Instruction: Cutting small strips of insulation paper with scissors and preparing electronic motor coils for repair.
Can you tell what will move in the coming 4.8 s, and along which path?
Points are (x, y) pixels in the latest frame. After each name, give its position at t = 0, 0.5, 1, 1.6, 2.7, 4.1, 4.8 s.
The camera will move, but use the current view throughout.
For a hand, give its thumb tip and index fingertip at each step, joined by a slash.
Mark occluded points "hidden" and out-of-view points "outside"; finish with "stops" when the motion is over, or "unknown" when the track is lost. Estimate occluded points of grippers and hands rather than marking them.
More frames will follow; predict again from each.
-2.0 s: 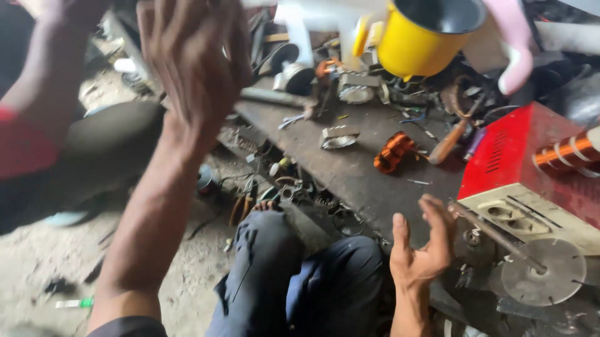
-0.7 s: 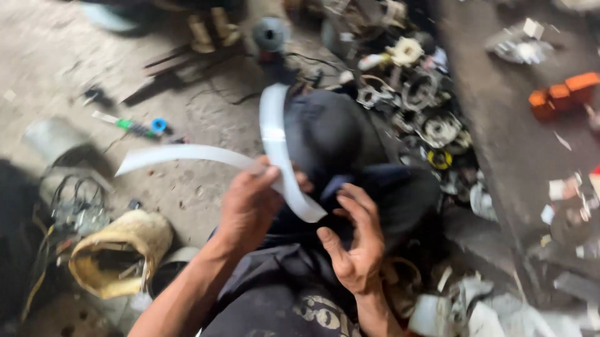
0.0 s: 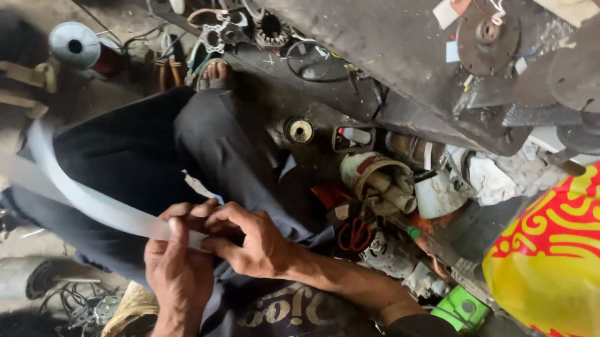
white insulation paper strip: (108, 211) (196, 230) (289, 118) (359, 186) (390, 39) (389, 35) (394, 32)
orange-handled scissors: (354, 234) (354, 234) (366, 219) (460, 165) (392, 132) (380, 115) (378, 114)
left hand: (175, 222)/(186, 209) (114, 216)/(121, 216) (281, 150)/(300, 172) (335, 194)/(316, 225) (378, 43)/(368, 71) (377, 34)/(358, 62) (378, 34)/(356, 61)
right hand: (206, 241)/(209, 224) (275, 213)/(277, 211) (359, 226)/(361, 231) (390, 177)/(406, 161) (382, 137)/(363, 144) (369, 120)/(354, 122) (366, 123)/(356, 128)

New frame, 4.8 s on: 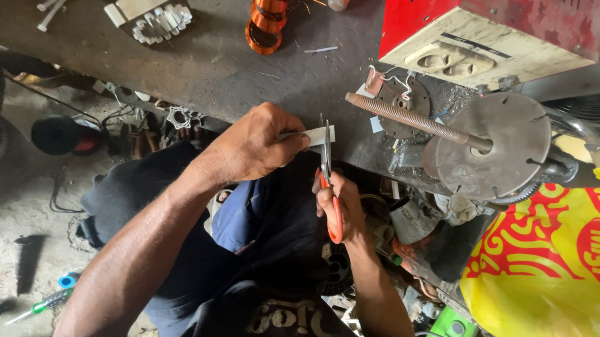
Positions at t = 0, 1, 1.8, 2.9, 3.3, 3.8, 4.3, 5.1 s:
orange-handled scissors: (328, 180) (326, 174) (329, 168) (322, 172) (322, 172) (322, 172) (326, 166) (322, 172)
left hand: (303, 139)/(288, 162) (306, 146)/(285, 165) (295, 141)/(291, 158) (292, 133)/(294, 144) (291, 132)/(293, 145) (295, 135)/(299, 147) (298, 143)/(297, 157) (294, 134)/(295, 149)
right hand: (319, 188)/(312, 192) (317, 181)/(310, 186) (322, 172)/(313, 183) (316, 178)/(308, 180) (314, 179)/(307, 183) (312, 177)/(309, 186) (317, 171)/(308, 183) (316, 179)/(308, 180)

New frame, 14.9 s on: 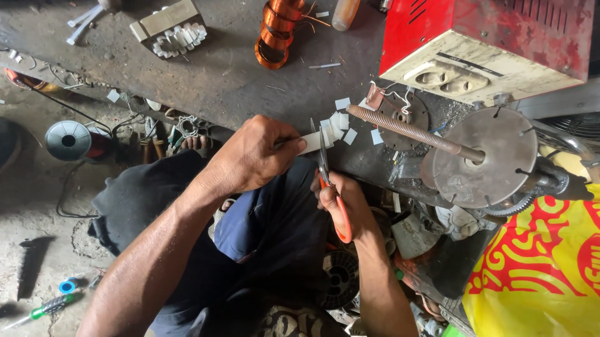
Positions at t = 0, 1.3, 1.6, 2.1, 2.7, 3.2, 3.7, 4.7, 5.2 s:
white insulation paper strip: (312, 142) (316, 142) (314, 141) (312, 141) (320, 151) (246, 63) hidden hidden hidden
orange-handled scissors: (327, 181) (333, 183) (326, 182) (326, 183) (333, 180) (319, 210) (308, 220) (124, 314) (124, 314)
left hand: (299, 142)/(301, 158) (300, 144)/(297, 163) (300, 144)/(300, 160) (299, 144)/(303, 154) (309, 153)/(305, 170) (227, 85)/(235, 94) unknown
right hand: (322, 189)/(314, 190) (327, 187)/(317, 191) (321, 190)/(313, 190) (315, 189)/(314, 201) (327, 184)/(321, 201) (315, 227)/(326, 220) (313, 240)/(314, 235) (355, 272)/(357, 268) (310, 201)/(309, 200)

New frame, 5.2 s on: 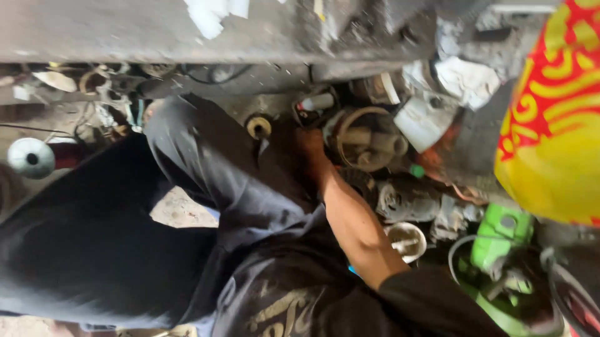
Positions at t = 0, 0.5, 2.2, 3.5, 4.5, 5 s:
small plastic box of tools: (316, 108) (316, 108) (317, 109) (232, 191) (222, 196) (182, 184)
small white bottle with red cap: (317, 102) (299, 104) hidden (278, 53) stops
right hand: (301, 130)/(300, 130) (315, 107)/(319, 97) (297, 130)/(312, 126) (313, 190)/(320, 174) (270, 197)/(265, 195) (212, 203)/(236, 191)

